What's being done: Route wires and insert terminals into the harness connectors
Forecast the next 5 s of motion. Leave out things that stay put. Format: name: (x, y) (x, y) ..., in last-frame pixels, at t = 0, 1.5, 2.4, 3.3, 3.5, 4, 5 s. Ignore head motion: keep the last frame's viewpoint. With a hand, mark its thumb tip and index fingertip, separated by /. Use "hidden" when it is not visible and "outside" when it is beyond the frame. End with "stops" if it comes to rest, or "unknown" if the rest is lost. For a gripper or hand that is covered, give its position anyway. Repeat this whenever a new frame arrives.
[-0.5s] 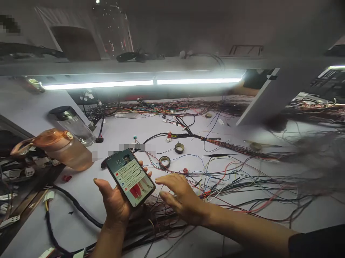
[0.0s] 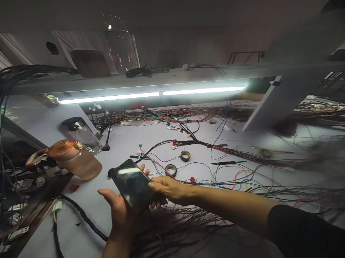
black smartphone: (133, 185) (120, 145) stops
large multicolored wire harness with yellow branch: (159, 231) (159, 231) (155, 242) stops
left hand: (103, 189)/(140, 170) outside/(147, 226) (143, 256)/(149, 249) (173, 182)/(178, 174) (173, 181)/(177, 179) (167, 189)/(166, 186) (157, 165)/(161, 162)
right hand: (147, 183)/(153, 196) outside (164, 249)/(158, 243) (250, 201)/(241, 192) (249, 201)/(240, 194) (238, 203)/(232, 183) (238, 198)/(239, 193)

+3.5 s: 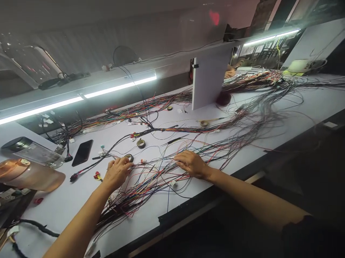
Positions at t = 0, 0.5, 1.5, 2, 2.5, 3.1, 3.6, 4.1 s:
thin wires with teal and white connectors: (114, 158) (114, 158) (118, 162) (116, 165) (115, 171) (110, 162) (70, 173) (77, 168)
short black sleeve tube: (98, 158) (98, 158) (98, 158) (98, 158) (98, 158) (98, 158) (88, 176) (74, 201)
left hand: (129, 168)/(133, 166) (123, 176)/(124, 174) (118, 160)/(123, 157) (112, 166)/(115, 165) (104, 183)/(110, 169) (110, 229)/(109, 213) (49, 177)/(65, 173) (50, 187)/(58, 184)
right hand: (177, 163)/(174, 161) (177, 168)/(173, 155) (176, 164)/(179, 161) (177, 164)/(179, 160) (149, 158)/(149, 155) (96, 163)/(101, 161) (68, 175)/(75, 173) (70, 170)/(76, 170)

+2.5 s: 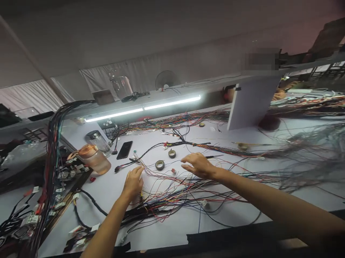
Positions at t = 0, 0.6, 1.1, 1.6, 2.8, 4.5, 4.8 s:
thin wires with teal and white connectors: (148, 171) (145, 161) (123, 161) (130, 159) (120, 159) (135, 188) (135, 190)
short black sleeve tube: (135, 157) (135, 157) (127, 169) (116, 186) (100, 200) stops
left hand: (139, 178)/(144, 168) (139, 223)/(141, 206) (112, 160)/(120, 160) (109, 168)/(112, 168) (78, 147)/(86, 148) (102, 177)/(111, 176) (105, 192)/(107, 188)
right hand: (183, 166)/(181, 164) (135, 159)/(138, 158) (122, 163)/(126, 162) (125, 158)/(129, 160) (136, 163)/(136, 163) (166, 187)/(171, 187) (166, 189)/(165, 182)

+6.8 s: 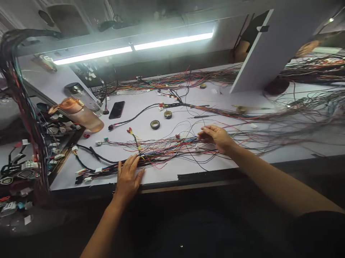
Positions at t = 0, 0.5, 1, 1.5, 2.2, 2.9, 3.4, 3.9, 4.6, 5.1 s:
thin wires with teal and white connectors: (127, 145) (127, 145) (127, 145) (130, 142) (131, 133) (128, 137) (134, 138) (143, 132) stops
left hand: (143, 170)/(140, 157) (138, 166)/(138, 160) (138, 164)/(138, 162) (142, 145)/(140, 140) (142, 137)/(133, 131) (128, 137)/(118, 132) (125, 132)/(124, 132) (113, 148)/(110, 143) (137, 177)/(134, 166) (134, 178)/(132, 166)
right hand: (203, 129)/(202, 131) (148, 164)/(141, 161) (153, 165)/(149, 161) (153, 164)/(149, 161) (151, 163)/(151, 159) (152, 163)/(148, 160) (154, 164)/(148, 160) (154, 165)/(148, 159) (150, 172)/(144, 169) (149, 170)/(143, 162)

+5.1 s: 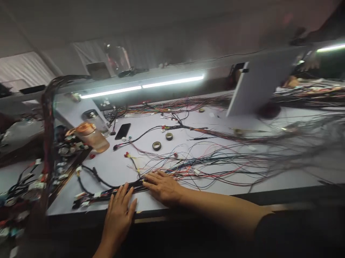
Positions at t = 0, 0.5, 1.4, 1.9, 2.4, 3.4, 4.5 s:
large multicolored wire harness with yellow branch: (140, 184) (140, 184) (140, 184) (140, 184) (140, 184) (142, 174) (142, 174)
left hand: (134, 202)/(134, 188) (131, 200)/(131, 187) (136, 201)/(135, 188) (154, 212)/(153, 189) unknown
right hand: (150, 193)/(144, 184) (150, 190)/(145, 183) (152, 193)/(145, 185) (154, 193)/(146, 185) (152, 193)/(145, 184) (174, 128)/(173, 125) (171, 132)/(171, 131)

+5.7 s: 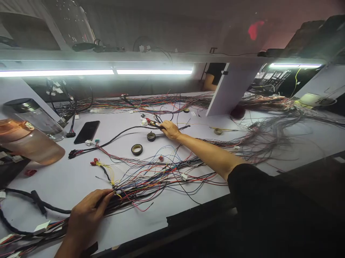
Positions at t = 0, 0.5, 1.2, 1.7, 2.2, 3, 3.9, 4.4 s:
black taped branched harness with red and white connectors: (168, 130) (168, 134) (165, 133) (166, 130) (165, 131) (166, 137) stops
large multicolored wire harness with yellow branch: (116, 192) (117, 193) (116, 194) (116, 193) (117, 193) (118, 203) (117, 208) (115, 204)
left hand: (114, 197)/(113, 193) (113, 198)/(113, 192) (114, 197)/(114, 193) (113, 198)/(113, 193) (114, 198)/(113, 193) (113, 210)/(115, 198) (112, 213)/(115, 206) (111, 210)/(112, 202)
right hand: (162, 129)/(160, 128) (162, 135)/(159, 133) (158, 135)/(157, 133) (157, 131)/(158, 131) (156, 132)/(157, 131) (133, 193)/(130, 187) (128, 169)/(127, 167) (127, 188)/(129, 186)

